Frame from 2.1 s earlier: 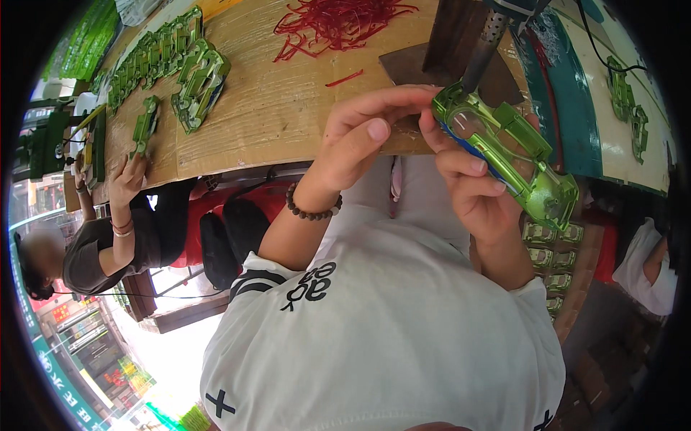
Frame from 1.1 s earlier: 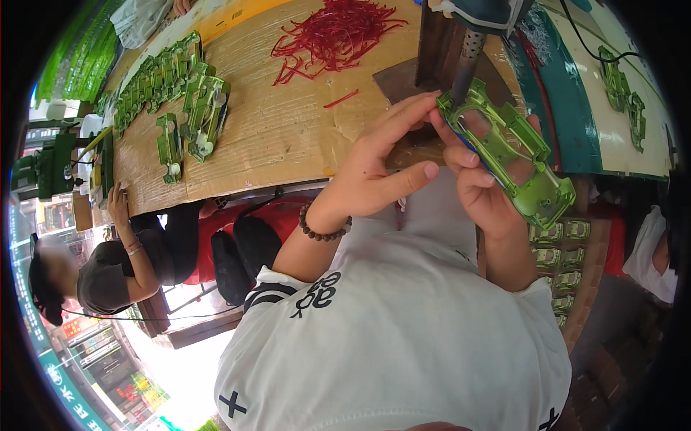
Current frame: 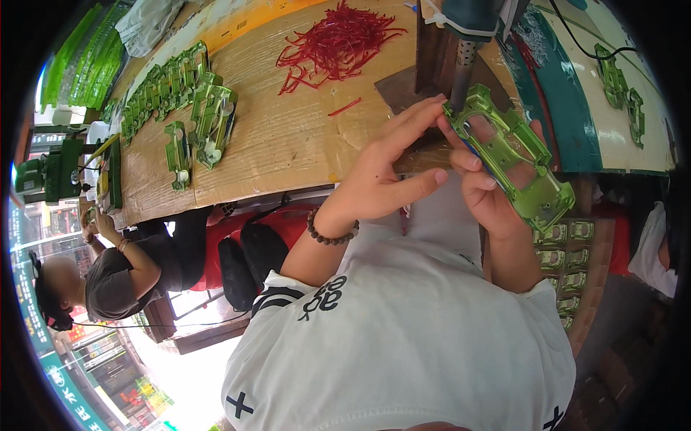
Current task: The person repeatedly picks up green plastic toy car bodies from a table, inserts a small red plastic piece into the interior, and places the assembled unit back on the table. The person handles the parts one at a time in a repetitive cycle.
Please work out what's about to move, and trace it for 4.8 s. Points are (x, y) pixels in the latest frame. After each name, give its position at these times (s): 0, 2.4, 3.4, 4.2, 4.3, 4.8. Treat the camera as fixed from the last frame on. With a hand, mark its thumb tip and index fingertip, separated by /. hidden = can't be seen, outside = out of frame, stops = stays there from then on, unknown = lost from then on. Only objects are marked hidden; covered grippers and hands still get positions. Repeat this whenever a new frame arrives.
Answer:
green toy car body: (217, 127) (229, 156) (306, 205) (327, 198) (343, 203) (472, 195)
thin red plastic strip: (344, 107) (329, 126) (322, 177) hidden hidden hidden
left hand: (439, 179)/(441, 110) (266, 166)/(219, 141) (333, 233)/(331, 160) (372, 233)/(340, 160) (380, 248)/(348, 167) (398, 218)/(374, 142)
right hand: (531, 118)/(475, 109) (359, 126)/(350, 115) (376, 164)/(330, 153) (349, 202)/(369, 140) (366, 208)/(395, 144) (475, 144)/(436, 144)

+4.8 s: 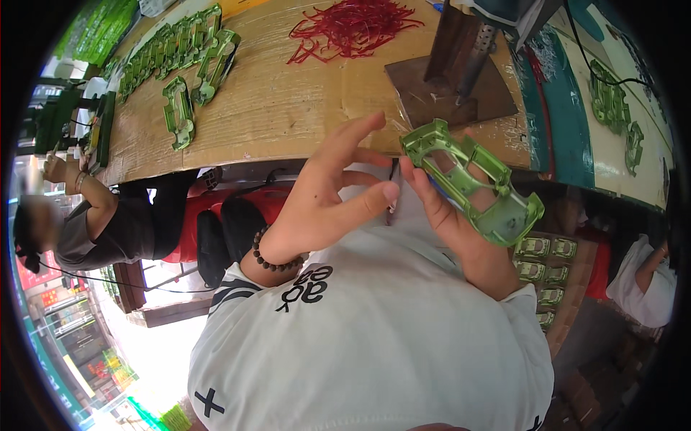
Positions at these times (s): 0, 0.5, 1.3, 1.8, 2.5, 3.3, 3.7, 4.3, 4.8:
green toy car body: (471, 183) (493, 163) (500, 151) (504, 151) (510, 155) (496, 174) (577, 110) (592, 82) hidden
green toy car body: (216, 67) (216, 67) (216, 67) (216, 67) (216, 67) (216, 67) (216, 67) (217, 69) (233, 73)
left hand: (394, 195)/(380, 119) (419, 139)/(423, 96) (406, 146)/(422, 103) (435, 155)/(443, 92) (432, 168)/(447, 97) (425, 157)/(428, 88) (412, 144)/(415, 79) (228, 87)/(199, 71) (243, 91)/(227, 86)
right hand: (477, 139)/(440, 131) (490, 111)/(450, 102) (485, 108)/(443, 99) (514, 110)/(481, 96) (512, 111)/(475, 94) (518, 125)/(477, 119) (583, 90)/(581, 86) (590, 74)/(592, 63) (566, 199)/(571, 189)

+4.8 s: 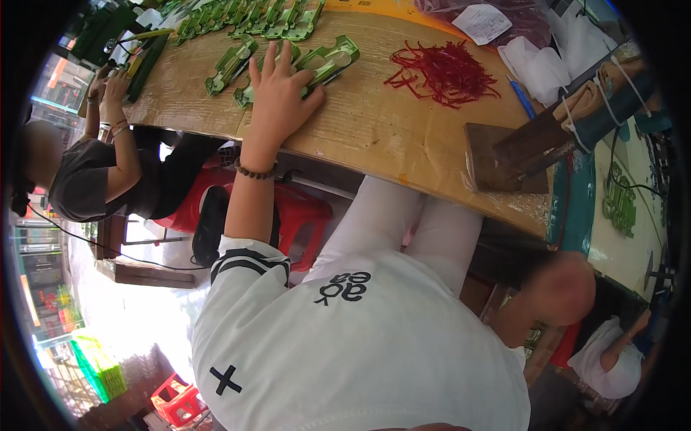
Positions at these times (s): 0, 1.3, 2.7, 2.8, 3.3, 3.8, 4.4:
green toy car body: (322, 65) (287, 92) (444, 218) (465, 237) (537, 216) (548, 216) (546, 216)
left hand: (324, 86)/(308, 74) (293, 121)/(295, 108) (420, 265)/(422, 220) (417, 277)/(435, 223) (477, 183)/(490, 151) (466, 199)/(494, 162) (467, 204)/(499, 168)
right hand: (572, 267)/(577, 261) (409, 94)/(398, 81) (456, 215)/(472, 180) (490, 218)/(475, 191) (525, 200)/(506, 175) (533, 199)/(506, 171) (538, 204)/(507, 171)

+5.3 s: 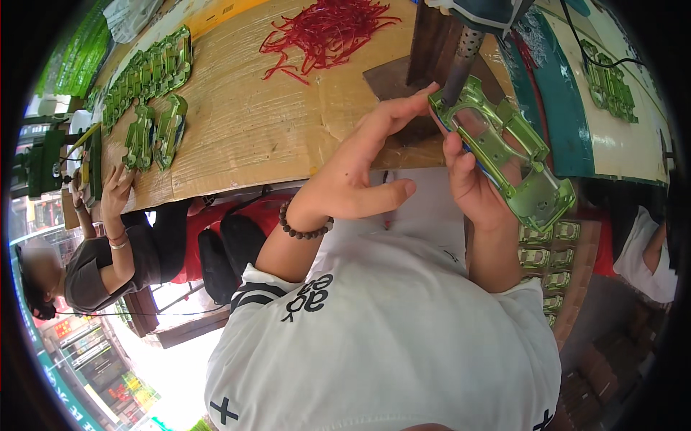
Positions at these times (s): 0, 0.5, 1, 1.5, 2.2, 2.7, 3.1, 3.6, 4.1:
green toy car body: (501, 153) (504, 156) (505, 156) (510, 183) (589, 67) hidden hidden hidden hidden
green toy car body: (168, 131) (168, 131) (168, 131) (168, 131) (168, 131) (176, 130) (242, 117) (230, 116) (215, 126)
thin red plastic strip: hidden hidden hidden hidden hidden hidden hidden (283, 63) (249, 80)
left hand: (405, 190)/(426, 101) (405, 194)/(427, 104) (410, 194)/(430, 105) (382, 162)/(365, 74) (200, 111)/(170, 97) (198, 132)/(161, 127) (267, 131)/(224, 110) (257, 127)/(215, 113) (247, 138)/(212, 119)
right hand: (502, 118)/(461, 99) (502, 118)/(466, 102) (515, 130)/(466, 101) (545, 152)/(496, 128) (586, 62)/(590, 61) (662, 142)/(662, 141) (312, 90)/(307, 84) (313, 90)/(311, 86) (278, 77)/(266, 70)

